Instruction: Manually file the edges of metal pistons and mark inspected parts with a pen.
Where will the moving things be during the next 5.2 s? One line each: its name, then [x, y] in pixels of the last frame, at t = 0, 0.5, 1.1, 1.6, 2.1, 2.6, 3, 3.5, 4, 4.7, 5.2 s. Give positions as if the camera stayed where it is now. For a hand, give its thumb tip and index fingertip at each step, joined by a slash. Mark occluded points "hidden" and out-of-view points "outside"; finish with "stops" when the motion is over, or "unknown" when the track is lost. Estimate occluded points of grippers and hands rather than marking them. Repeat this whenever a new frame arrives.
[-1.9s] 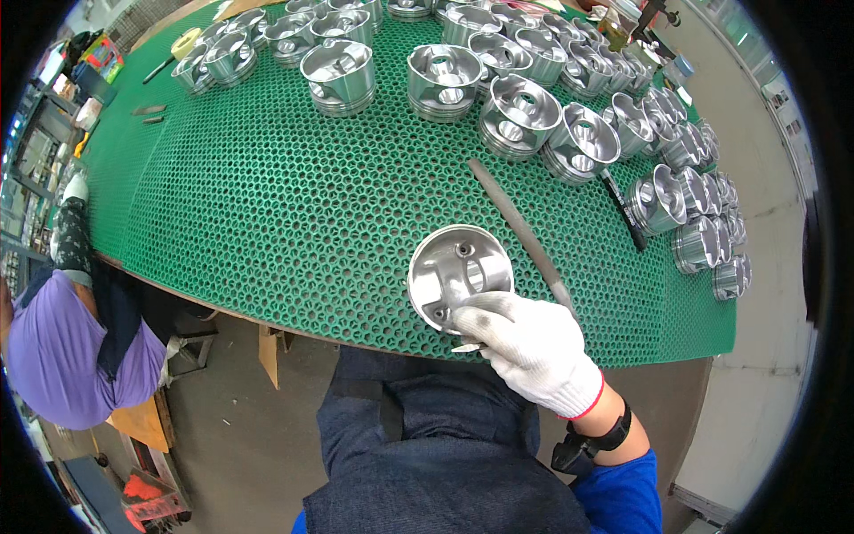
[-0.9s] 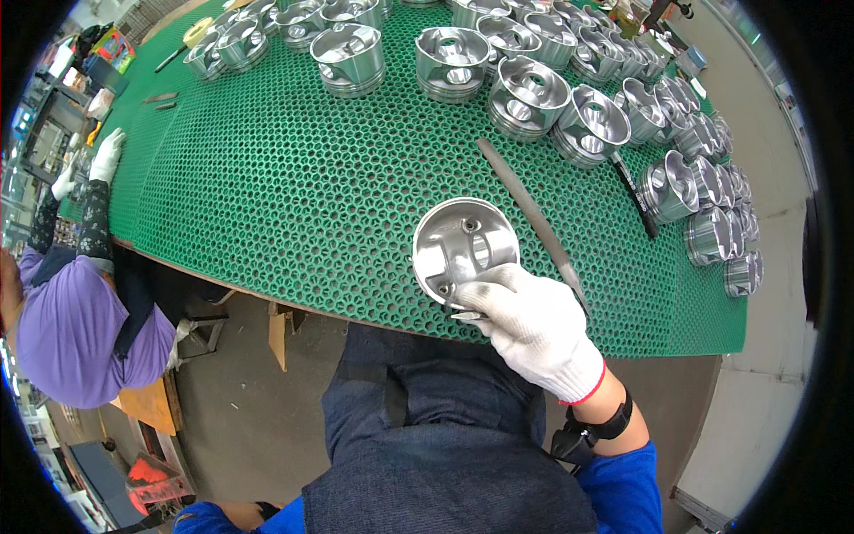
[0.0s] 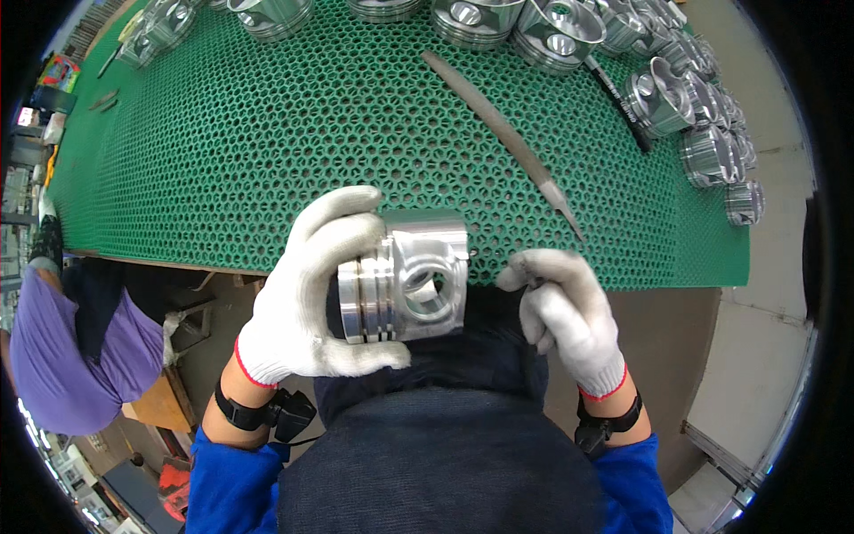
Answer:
machined metal piston: [403, 278] [408, 276] [355, 179] [424, 289] [398, 211] [133, 155] [108, 150] hidden hidden hidden hidden
machined metal piston: [707, 156] [707, 156] [707, 156] [707, 156] [707, 156] [707, 163] [626, 194] [378, 258] [420, 286] [423, 283] [439, 259]
small metal deburring blade: [534, 282] [487, 272] [515, 320] [485, 328] [456, 335] [584, 304] [689, 265] [541, 230] [492, 272] [527, 256] [482, 316]
left hand: [405, 363]/[380, 229] [408, 366]/[387, 235] [286, 201]/[279, 121] [419, 366]/[414, 242] [337, 225]/[350, 146] [118, 186]/[116, 173] [345, 305]/[342, 158] [405, 336]/[298, 200] [412, 372]/[398, 242] [415, 351]/[394, 199] [441, 315]/[427, 180]
right hand: [536, 296]/[513, 257] [500, 290]/[484, 262] [535, 322]/[521, 308] [509, 276]/[487, 260] [505, 328]/[487, 311] [710, 167]/[704, 162] [693, 251]/[681, 228] [545, 247]/[520, 232] [501, 284]/[486, 259] [534, 271]/[507, 255] [506, 317]/[493, 296]

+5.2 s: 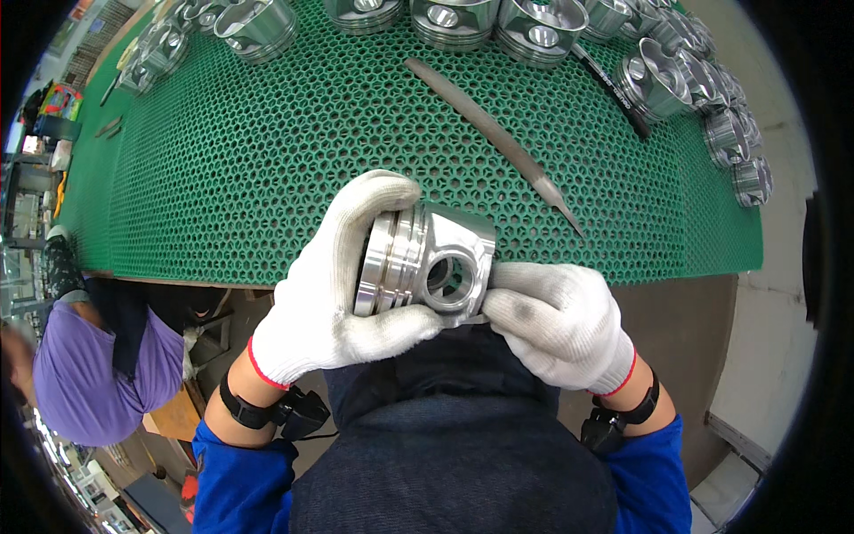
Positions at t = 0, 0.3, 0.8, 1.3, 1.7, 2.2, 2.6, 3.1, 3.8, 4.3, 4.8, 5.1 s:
machined metal piston: [424, 264] [438, 262] [374, 247] [352, 248] [336, 207] [376, 205] [374, 203] [389, 217] [384, 213] [383, 213] [369, 200] [348, 200]
black marker pen: [612, 92] [612, 92] [612, 92] [612, 92] [607, 87] [574, 271] [410, 299] [404, 304] [396, 348] [293, 332] [434, 329] [453, 258]
small metal deburring blade: [475, 319] [481, 313] [518, 309] [588, 306] [658, 300] [747, 286] [651, 309] hidden hidden hidden hidden hidden
left hand: [433, 320]/[406, 187] [442, 304]/[419, 185] [418, 325]/[254, 157] [405, 324]/[251, 164] [377, 266]/[298, 160] [390, 321]/[379, 283] [401, 333]/[374, 284] [410, 341]/[385, 302] [412, 343]/[389, 294] [402, 344]/[385, 296] [397, 326]/[377, 285] [364, 318]/[357, 272]
right hand: [502, 319]/[484, 298] [515, 322]/[496, 299] [530, 319]/[522, 303] [590, 240]/[579, 221] [633, 156]/[626, 125] [673, 272]/[689, 219] [560, 303]/[549, 255] [482, 317]/[469, 258] [451, 425]/[417, 354] [442, 382]/[407, 326] [494, 383]/[494, 306] [418, 314]/[406, 273]

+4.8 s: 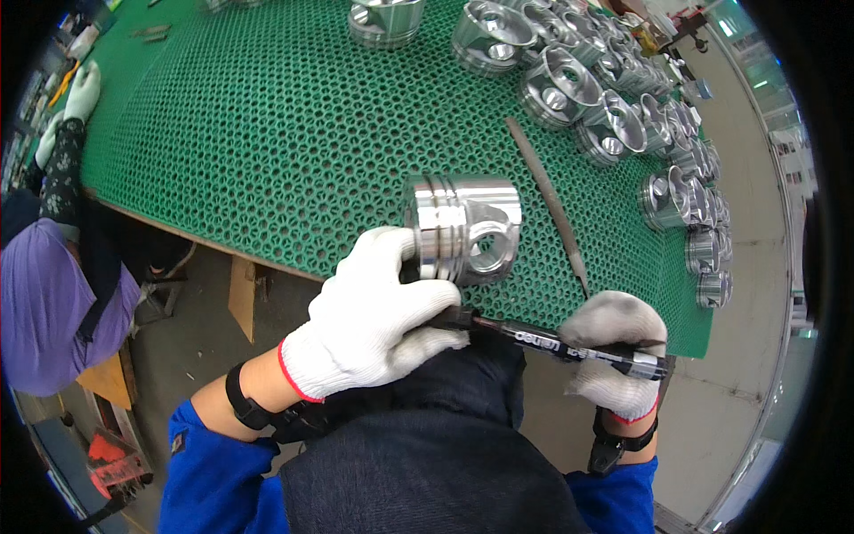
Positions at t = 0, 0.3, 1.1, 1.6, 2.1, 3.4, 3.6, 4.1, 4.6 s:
machined metal piston: [463, 230] [438, 223] [402, 74] hidden hidden hidden hidden hidden hidden
machined metal piston: [386, 17] [386, 17] [386, 17] [388, 8] [388, 167] [405, 184] [398, 192] [475, 314] [475, 302]
black marker pen: [560, 344] [557, 299] [653, 264] [638, 264] [639, 266] [616, 239] stops
left hand: [446, 344]/[447, 304] [416, 331]/[427, 288] [368, 35]/[380, 21] [409, 42]/outside [358, 222]/[361, 188] [291, 166]/[426, 170] [273, 165]/[448, 184] [448, 382]/[486, 278] [458, 374]/[481, 254]
right hand: [557, 393]/[572, 337] [534, 334]/[521, 302] [614, 287]/[622, 267] [615, 293]/[619, 258] [632, 294]/[632, 255] [624, 282]/[635, 255] [631, 281]/[638, 254] [547, 332]/[524, 312] [525, 350]/[527, 328]

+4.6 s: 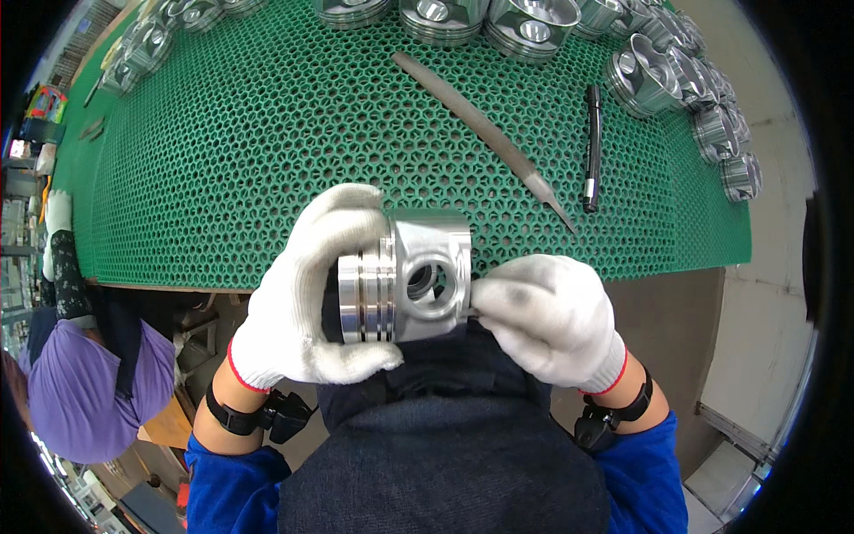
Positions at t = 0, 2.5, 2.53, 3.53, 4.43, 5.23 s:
machined metal piston: [404, 278] [308, 203] [313, 194] [78, 195] [78, 195] hidden
machined metal piston: [117, 77] [117, 77] [117, 77] hidden [238, 138] [403, 261]
machined metal piston: [145, 52] [145, 52] [145, 52] [157, 55] [227, 75] [232, 88]
left hand: [400, 366]/[376, 224] [318, 301]/[307, 251] [322, 287]/[316, 244] [147, 39]/[135, 44] [255, 159]/[215, 66] [421, 344]/[335, 197]
right hand: [483, 322]/[470, 296] [542, 227]/[532, 198] [542, 222]/[532, 195] [537, 236]/[530, 209] [531, 223]/[522, 189] [526, 218]/[521, 193]

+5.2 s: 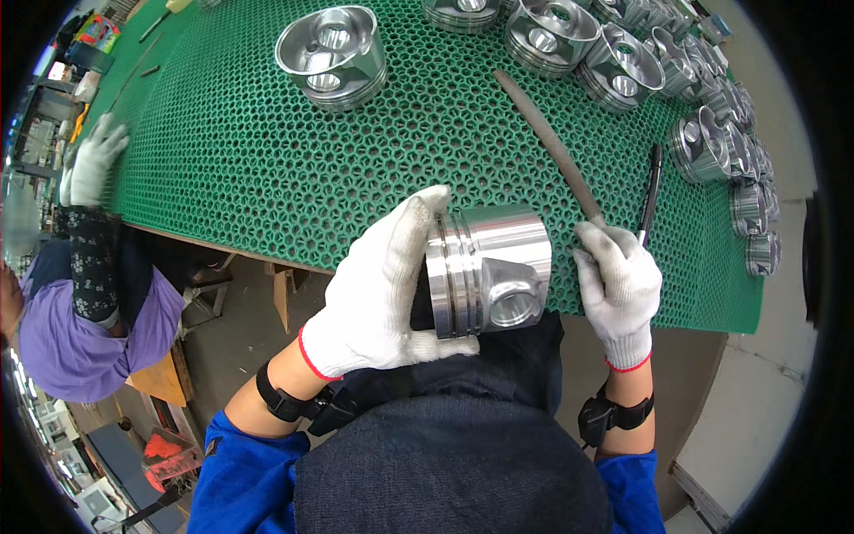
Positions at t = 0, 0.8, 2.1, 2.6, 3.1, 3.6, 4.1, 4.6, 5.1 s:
machined metal piston: [488, 271] [143, 215] [513, 259] [538, 256] [516, 293] [551, 280] [374, 211] [146, 118] [142, 100]
machined metal piston: [332, 59] [332, 59] [332, 59] [332, 59] [332, 59] [332, 59] [332, 59] [332, 59] [404, 100]
small metal deburring blade: hidden hidden [522, 316] [620, 298] [585, 310] [547, 321] hidden hidden hidden
left hand: [467, 349]/[433, 195] [183, 179]/[355, 123] [480, 326]/[468, 168] [400, 203]/[453, 153] [475, 362]/[503, 226] [505, 289]/[528, 176] [374, 291]/[374, 165] [172, 140]/[144, 123] [389, 174]/[371, 36]
right hand: [579, 252]/[582, 229] [587, 251]/[586, 227] [538, 328]/[533, 301] [618, 309]/[601, 289] [554, 321]/[547, 293] [562, 333]/[557, 305] [587, 269]/[583, 249] [587, 271]/[579, 246] [588, 277]/[582, 254]

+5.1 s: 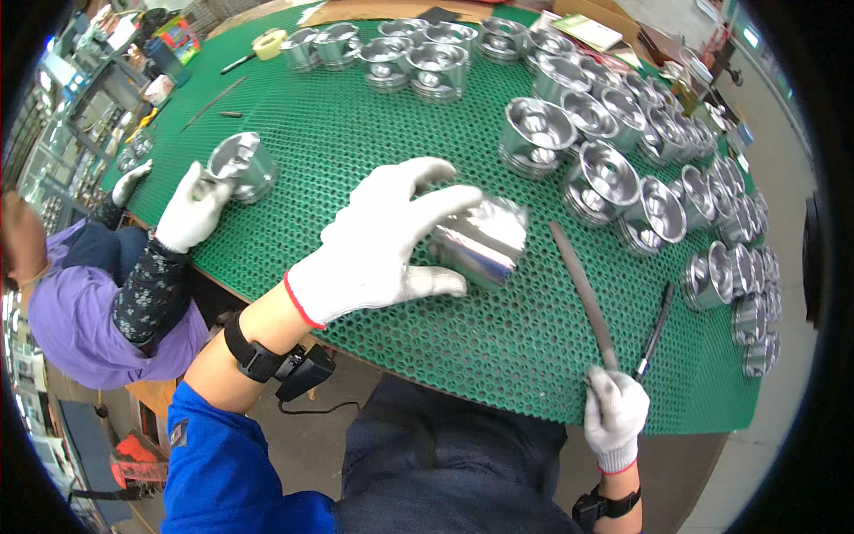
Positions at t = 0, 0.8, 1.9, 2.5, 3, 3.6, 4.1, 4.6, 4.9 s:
machined metal piston: [478, 239] [443, 388] [510, 412] [532, 363] [520, 407] [537, 365] [461, 325] stops
long metal file: [588, 302] [588, 302] [588, 302] [588, 302] [588, 302] [588, 302] [570, 323] [546, 388] [487, 310]
small metal deburring blade: hidden hidden [546, 411] [550, 403] [554, 396] hidden hidden hidden hidden
left hand: [454, 297]/[462, 177] [457, 448]/[358, 314] [470, 468]/[505, 383] [367, 369]/[485, 267] [485, 457]/[527, 367] [534, 397]/[533, 288] [420, 388]/[411, 313] [446, 416]/[461, 357] [438, 415]/[459, 357]
right hand: [595, 388]/[593, 371] [595, 378]/[593, 361] [544, 426]/[537, 403] [577, 434]/[572, 413] [556, 407]/[540, 396] [582, 427]/[587, 407] [571, 385]/[594, 348] [553, 459]/[558, 412] [546, 381]/[525, 320]

